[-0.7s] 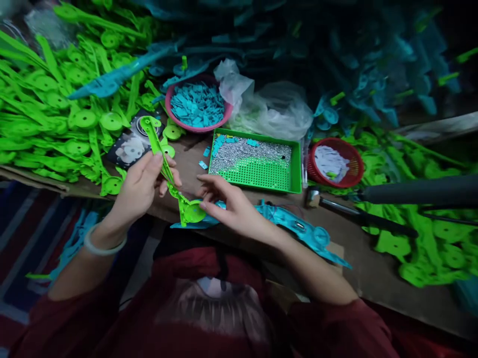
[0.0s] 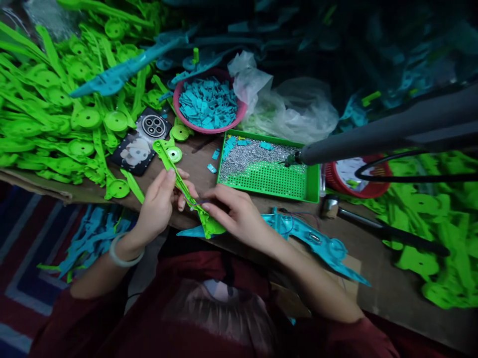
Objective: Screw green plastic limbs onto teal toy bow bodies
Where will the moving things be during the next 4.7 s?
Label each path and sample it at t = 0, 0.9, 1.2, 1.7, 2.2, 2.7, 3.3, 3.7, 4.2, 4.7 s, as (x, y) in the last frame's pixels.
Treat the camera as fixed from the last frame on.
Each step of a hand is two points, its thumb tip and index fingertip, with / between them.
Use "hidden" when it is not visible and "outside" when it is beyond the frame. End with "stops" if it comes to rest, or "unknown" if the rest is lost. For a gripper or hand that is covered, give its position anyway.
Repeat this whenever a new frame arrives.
green plastic limb half with wires: (187, 194) (183, 200) (187, 200) (191, 201) (193, 202) (191, 205) (190, 204) (189, 204) (189, 193) (189, 193)
left hand: (176, 170)/(186, 177) (195, 200)/(193, 203) (206, 213)/(198, 205) (212, 221)/(203, 205) (213, 223)/(205, 207) (213, 223)/(209, 212) (210, 219)/(208, 209) (211, 220)/(206, 209) (198, 203)/(189, 187) (196, 204)/(191, 192)
right hand: (202, 206)/(198, 203) (209, 210)/(211, 217) (209, 210)/(211, 216) (215, 214)/(214, 219) (218, 216)/(216, 220) (218, 218)/(216, 222) (218, 228)/(206, 214) (225, 230)/(211, 213) (238, 224)/(232, 212) (241, 226)/(232, 219)

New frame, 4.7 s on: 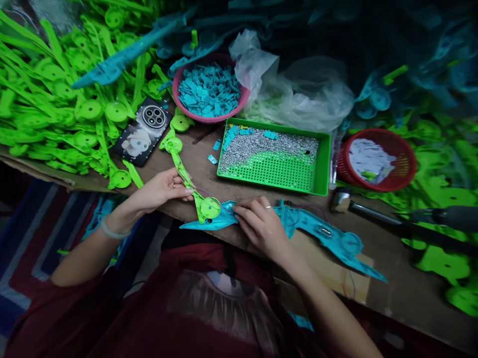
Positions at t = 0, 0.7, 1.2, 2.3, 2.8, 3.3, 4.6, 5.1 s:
green plastic limb half with wires: (187, 183) (188, 184) (192, 186) (199, 187) (200, 187) (201, 185) (204, 183) (204, 188)
left hand: (194, 193)/(190, 182) (195, 195)/(191, 184) (199, 199)/(195, 187) (198, 193)/(199, 192) (194, 196)/(202, 194) (192, 199)/(204, 195) (204, 189)/(210, 190) (203, 188)/(207, 191)
right hand: (240, 217)/(231, 210) (239, 217)/(227, 207) (241, 218)/(231, 209) (202, 211)/(200, 205) (203, 213)/(201, 208) (204, 213)/(201, 210) (205, 212)/(202, 214) (210, 214)/(207, 218)

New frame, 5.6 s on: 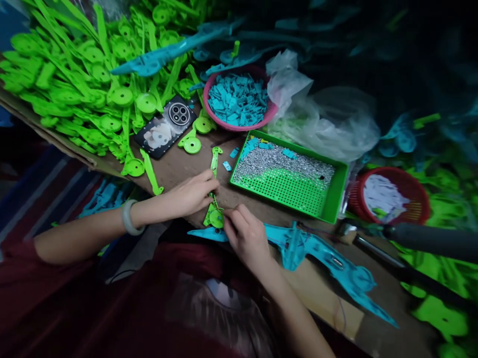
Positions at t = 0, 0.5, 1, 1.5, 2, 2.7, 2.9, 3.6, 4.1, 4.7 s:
green plastic limb half with wires: (213, 193) (214, 187) (215, 189) (222, 190) (222, 188) (215, 185) (216, 185) (210, 181) (202, 179) (205, 179)
teal toy bow body: (293, 244) (293, 244) (293, 244) (293, 244) (293, 244) (287, 244) (289, 246) (279, 240) (272, 231) (271, 235)
left hand: (209, 195)/(214, 194) (211, 206)/(217, 208) (217, 221)/(218, 212) (219, 212)/(225, 209) (220, 211)/(225, 212) (209, 206)/(214, 211) (210, 207)/(213, 210) (205, 203)/(210, 206) (208, 209)/(217, 202) (222, 225)/(229, 212)
right hand: (225, 217)/(223, 219) (225, 220)/(223, 220) (227, 223)/(223, 220) (235, 220)/(232, 220) (235, 225)/(227, 219) (233, 232)/(222, 223) (230, 232)/(221, 225) (237, 232)/(227, 222) (228, 218)/(222, 214) (250, 227)/(241, 219)

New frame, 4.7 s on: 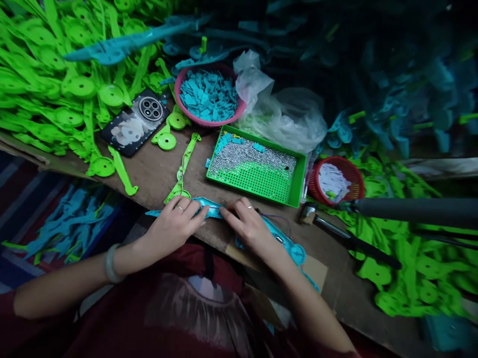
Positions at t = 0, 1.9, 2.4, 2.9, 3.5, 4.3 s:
green plastic limb half with wires: (181, 176) (181, 176) (181, 176) (181, 176) (199, 192) (200, 195)
teal toy bow body: (246, 224) hidden (249, 227) (249, 237) (264, 228) (285, 228)
clear plastic blade insert: hidden hidden hidden (192, 232) (182, 189) (195, 192)
right hand: (227, 218)/(218, 212) outside unknown

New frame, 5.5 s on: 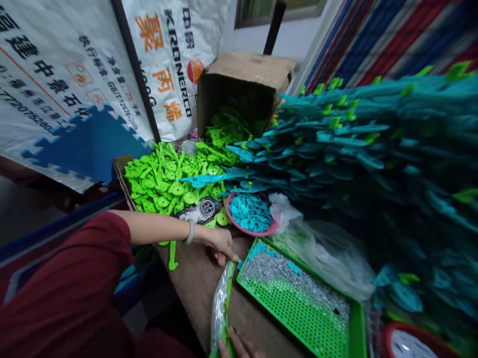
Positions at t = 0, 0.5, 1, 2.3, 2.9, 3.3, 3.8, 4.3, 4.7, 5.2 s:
green plastic limb half with wires: (228, 303) (228, 304) (228, 304) (225, 310) (225, 309) (229, 307) (226, 303) (224, 307) (210, 309) (216, 313)
clear plastic blade insert: (220, 303) (224, 282) (224, 282) (219, 305) (220, 293) (224, 294) (221, 291) (218, 296) (203, 301) (207, 309)
green plastic limb cover: hidden hidden (208, 216) (225, 306) (226, 306) (229, 306) (226, 302) (224, 306) (210, 308) (215, 313)

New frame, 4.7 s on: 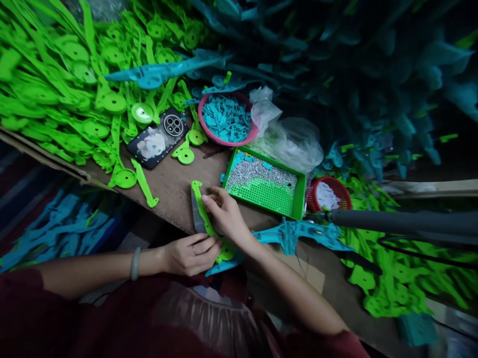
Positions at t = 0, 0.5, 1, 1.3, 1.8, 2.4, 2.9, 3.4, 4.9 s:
green plastic limb half with wires: (206, 221) (216, 223) (209, 220) (205, 218) (203, 222) (202, 222) (209, 221) (212, 216) (219, 212)
clear plastic blade insert: (198, 218) (208, 224) (202, 222) (201, 223) (199, 223) (195, 223) (203, 224) (205, 216) (211, 206)
green plastic limb cover: (206, 220) (216, 223) (209, 220) (205, 217) (203, 221) (202, 221) (209, 220) (213, 215) (219, 211)
gray electric screwdriver: (403, 224) (403, 224) (403, 224) (403, 224) (403, 224) (403, 224) (403, 224) (403, 224) (347, 173)
left hand: (212, 258)/(219, 254) (199, 191)/(201, 188) (197, 183)/(200, 186) (209, 216)/(206, 211) (207, 221)/(202, 216) (209, 234)/(206, 225) (204, 198)/(204, 202) (205, 179)/(187, 186) (223, 241)/(236, 239)
right hand: (202, 195)/(204, 190) (204, 196)/(205, 209) (205, 229)/(210, 232) (203, 233)/(207, 235) (206, 243)/(209, 241) (211, 242)/(212, 241) (209, 235)/(211, 237) (305, 245)/(307, 234) (312, 166)/(315, 164)

